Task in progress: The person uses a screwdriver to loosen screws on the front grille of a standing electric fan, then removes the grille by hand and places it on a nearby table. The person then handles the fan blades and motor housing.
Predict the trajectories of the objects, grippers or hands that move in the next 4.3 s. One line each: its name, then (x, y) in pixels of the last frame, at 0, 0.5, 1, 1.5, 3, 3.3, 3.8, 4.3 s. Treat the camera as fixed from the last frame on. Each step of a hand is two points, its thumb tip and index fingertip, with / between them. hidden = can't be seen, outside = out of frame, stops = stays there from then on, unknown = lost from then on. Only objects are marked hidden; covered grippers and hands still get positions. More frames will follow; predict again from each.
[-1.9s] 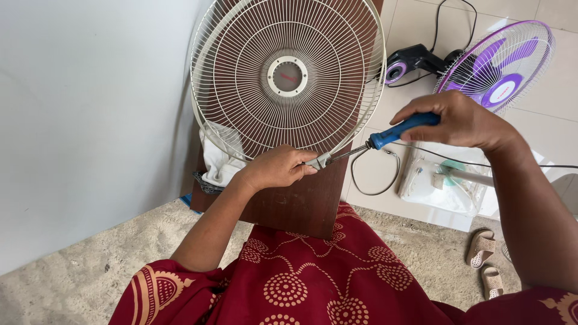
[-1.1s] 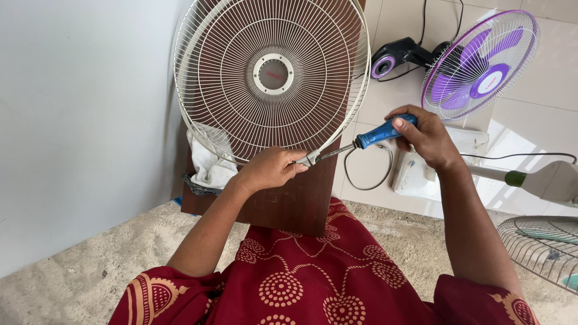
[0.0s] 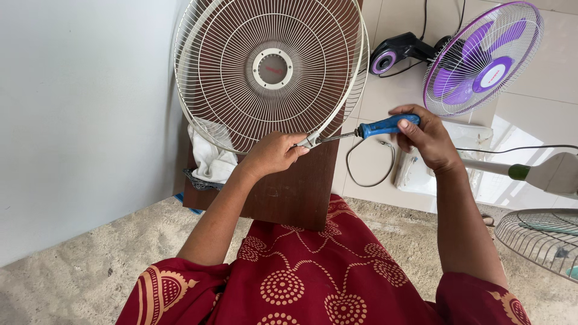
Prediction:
blue-handled screwdriver: (369, 130) (364, 124) (360, 120) (361, 120) (269, 190) stops
left hand: (308, 152)/(311, 143) (309, 152)/(310, 144) (307, 153)/(312, 143) (310, 152)/(313, 145) (233, 127)/(224, 109) (215, 123)/(186, 101) (220, 124)/(205, 104) (229, 126)/(215, 104)
right hand: (397, 121)/(395, 112) (401, 101)/(394, 105) (394, 104)/(393, 104) (393, 88)/(393, 97) (330, 152)/(334, 154) (325, 142)/(332, 139) (330, 138)/(335, 135) (345, 119)/(345, 110)

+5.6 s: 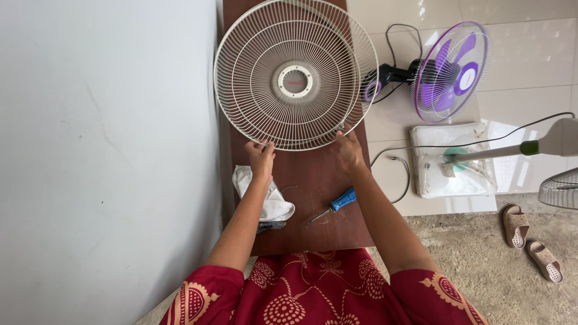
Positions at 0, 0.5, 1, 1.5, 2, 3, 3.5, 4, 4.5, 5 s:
blue-handled screwdriver: (337, 204) (333, 203) (324, 181) (310, 176) (299, 162) stops
left hand: (272, 142)/(259, 138) (284, 206)/(278, 189) (285, 204)/(280, 189) (297, 198)/(296, 186) (388, 231)/(393, 223) outside outside (574, 202)/outside outside outside
right hand: (337, 133)/(343, 122) (347, 195)/(336, 180) (332, 189)/(331, 175) (320, 184)/(323, 169) (399, 223)/(402, 213) outside outside outside outside outside

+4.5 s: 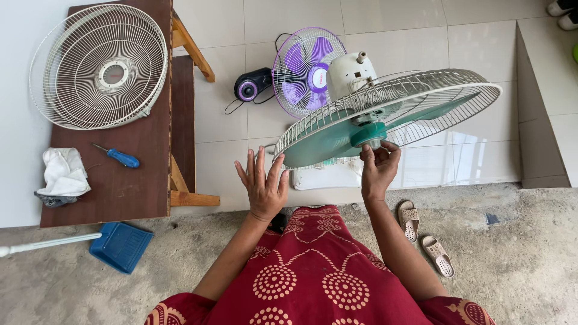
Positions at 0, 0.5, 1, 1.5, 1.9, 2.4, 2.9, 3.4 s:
teal fan blades: (366, 132) (366, 132) (370, 133) (372, 135) (370, 133) (368, 131) (374, 132) (378, 129)
left hand: (286, 171)/(281, 155) (293, 155)/(296, 146) (315, 169)/(315, 161) (348, 159)/(352, 150) (354, 139)/(365, 131) (352, 139)/(364, 132) (357, 138)/(370, 134) (357, 137)/(368, 133)
right hand: (366, 145)/(380, 143) (372, 144)/(378, 146) (381, 142)/(377, 150) (374, 144)/(378, 147) (370, 144)/(377, 148) (358, 146)/(379, 143) (363, 144)/(379, 143) (376, 140)/(368, 150)

